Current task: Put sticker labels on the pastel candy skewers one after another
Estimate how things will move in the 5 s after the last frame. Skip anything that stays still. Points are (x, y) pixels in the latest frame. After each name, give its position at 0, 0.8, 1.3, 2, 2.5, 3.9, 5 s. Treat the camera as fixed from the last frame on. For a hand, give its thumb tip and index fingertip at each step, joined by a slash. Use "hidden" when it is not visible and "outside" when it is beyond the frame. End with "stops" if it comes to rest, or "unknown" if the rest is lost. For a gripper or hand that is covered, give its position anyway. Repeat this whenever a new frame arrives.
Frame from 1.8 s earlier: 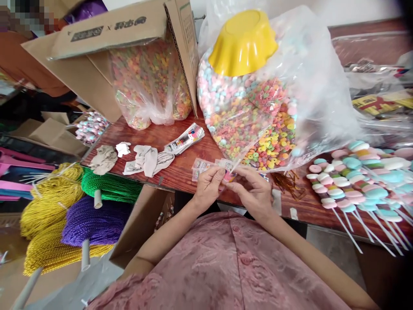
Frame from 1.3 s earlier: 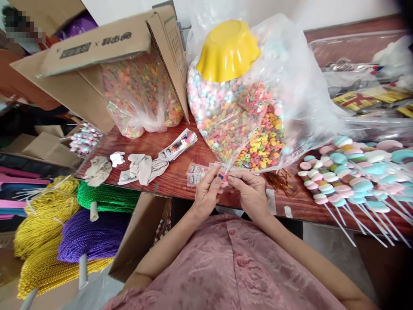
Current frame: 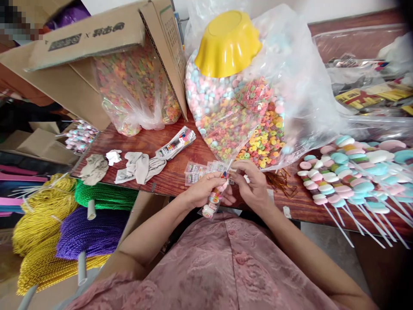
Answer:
wrapped pastel candy skewer: (214, 198) (197, 190) (207, 192) (222, 195) (225, 199) (236, 182) (215, 207)
gold twist tie: hidden hidden hidden hidden (283, 182) (243, 182) (241, 198)
left hand: (232, 183)/(227, 187) (229, 198)/(231, 197) (243, 203)/(243, 200) (237, 180)/(233, 189) (239, 185)/(236, 190) (243, 187)/(240, 196) (238, 210)/(237, 211)
right hand: (234, 175)/(229, 174) (235, 196)/(238, 202) (249, 202)/(250, 206) (271, 184)/(271, 188) (285, 187)/(281, 191) (253, 192)/(244, 175) (252, 215)/(238, 216)

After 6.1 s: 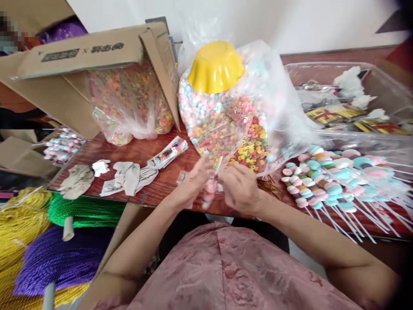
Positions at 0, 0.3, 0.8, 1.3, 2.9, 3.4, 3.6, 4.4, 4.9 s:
wrapped pastel candy skewer: (210, 190) (188, 203) hidden hidden hidden hidden hidden hidden hidden
pastel candy skewer with blue ends: hidden hidden hidden hidden (292, 173) (225, 153) (228, 154) (252, 194) (245, 193)
clear printed label sleeve: hidden hidden hidden (230, 183) (227, 190) (227, 191) (222, 190) (218, 189) (217, 188)
left hand: (215, 180)/(219, 173) (180, 200)/(187, 195) (212, 203)/(213, 202) (224, 186)/(225, 189) (221, 185)/(222, 189) (222, 197)/(225, 185) (218, 187)/(220, 187) (213, 188)/(212, 191) (216, 189)/(216, 192)
right hand: (216, 184)/(217, 190) (185, 197)/(183, 207) (222, 196)/(215, 198) (364, 171)/(362, 170) (319, 207)/(316, 204) (230, 179)/(228, 182) (234, 180)/(231, 183) (283, 206)/(278, 203) (280, 204)/(273, 201)

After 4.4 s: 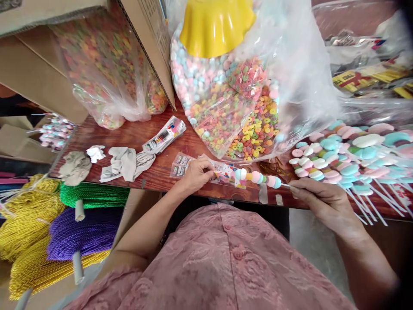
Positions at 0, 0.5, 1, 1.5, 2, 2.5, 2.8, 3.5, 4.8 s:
pastel candy skewer with blue ends: (257, 178) (249, 178) (256, 174) (248, 150) (227, 137) (220, 147) (228, 143) (218, 147) (248, 184)
clear printed label sleeve: (221, 173) (219, 172) (222, 172) (228, 174) (223, 170) (225, 172) (227, 172) (228, 174) (230, 177)
left hand: (214, 173)/(214, 176) (219, 174)/(218, 177) (223, 172)/(218, 175) (218, 170)/(219, 173) (220, 168)/(218, 170) (223, 170)/(219, 173) (224, 171)/(219, 174) (226, 175)/(220, 177) (230, 181)/(228, 183)
right hand: (292, 191)/(286, 188) (288, 189)/(281, 186) (296, 189)/(287, 184) (261, 177)/(252, 179) (244, 162)/(239, 165) (242, 167)/(237, 167) (245, 167)/(240, 168) (237, 169)/(234, 173) (292, 195)/(282, 192)

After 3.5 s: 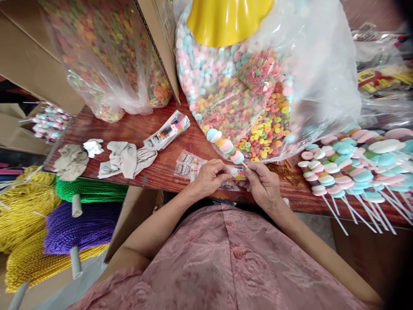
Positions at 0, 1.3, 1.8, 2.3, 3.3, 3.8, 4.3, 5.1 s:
pastel candy skewer with blue ends: (225, 146) (256, 186) (254, 181) (240, 183) (241, 185) (241, 160) (226, 173) (223, 150)
clear printed label sleeve: (234, 175) (237, 179) (237, 178) (231, 181) (228, 184) (225, 159) (213, 170) (208, 136)
left hand: (232, 176)/(226, 178) (237, 183)/(234, 185) (245, 186)/(247, 171) (233, 187)/(242, 177) (240, 202)/(257, 165) (242, 177)/(245, 164) (222, 189)/(238, 170) (216, 139)/(217, 136)
right hand: (245, 171)/(242, 174) (303, 200)/(293, 197) (300, 202)/(291, 196) unknown

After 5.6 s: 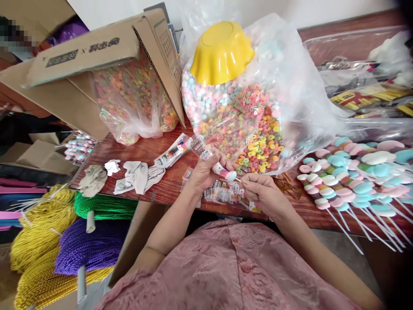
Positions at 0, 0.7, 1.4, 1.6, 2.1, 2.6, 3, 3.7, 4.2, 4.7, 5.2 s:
pastel candy skewer with blue ends: (219, 168) (213, 163) (212, 166) (215, 169) (214, 166) (220, 160) (233, 199) (234, 201) (257, 173) (269, 158) (270, 162)
clear printed label sleeve: (207, 156) (206, 156) (207, 161) (207, 158) (206, 152) (221, 154) (233, 199) (234, 201) (257, 171) (270, 156) (273, 158)
gold twist tie: hidden hidden hidden hidden hidden hidden hidden hidden hidden (287, 180) (264, 184)
left hand: (221, 155)/(219, 162) (195, 130)/(205, 144) (197, 135)/(203, 152) (213, 142)/(210, 155) (222, 147)/(217, 155) (239, 180)/(226, 188) (235, 210)/(227, 214) (224, 205)/(223, 209) (251, 193)/(245, 202) (267, 187)/(266, 188) (266, 187)/(260, 192)
right hand: (240, 182)/(245, 192) (235, 175)/(241, 186) (233, 183)/(229, 185) (225, 179)/(228, 189) (225, 182)/(229, 193) (241, 178)/(227, 174) (241, 200)/(238, 201) (240, 201)/(243, 207) (284, 174)/(284, 176) (296, 181)/(289, 181) (266, 182)/(262, 188)

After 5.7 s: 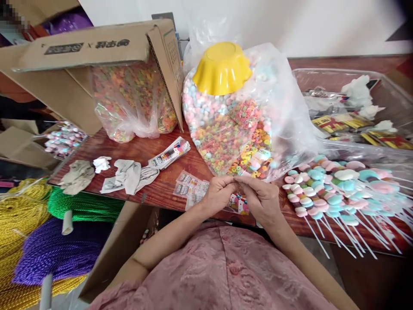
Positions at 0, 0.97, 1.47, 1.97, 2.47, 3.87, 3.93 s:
pastel candy skewer with blue ends: (254, 164) (259, 178) (277, 273) (274, 255) (267, 263) (144, 240) (136, 249)
clear printed label sleeve: (256, 162) (261, 177) (283, 279) (283, 259) (274, 269) (144, 240) (136, 249)
left hand: (241, 185)/(243, 191) (242, 188)/(230, 199) (238, 241)/(239, 243) (238, 238)/(234, 235) (234, 238)/(228, 241) (141, 231)/(149, 233) (125, 237)/(135, 235)
right hand: (241, 183)/(231, 180) (238, 193)/(239, 192) (254, 245)/(240, 240) (252, 230)/(238, 235) (243, 234)/(238, 236) (178, 230)/(172, 232) (183, 233)/(171, 230)

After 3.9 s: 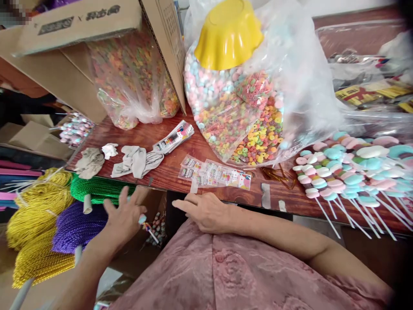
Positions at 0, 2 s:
left hand: (136, 216)/(145, 215) (226, 175)/(224, 180)
right hand: (189, 212)/(177, 209) (344, 179)/(354, 178)

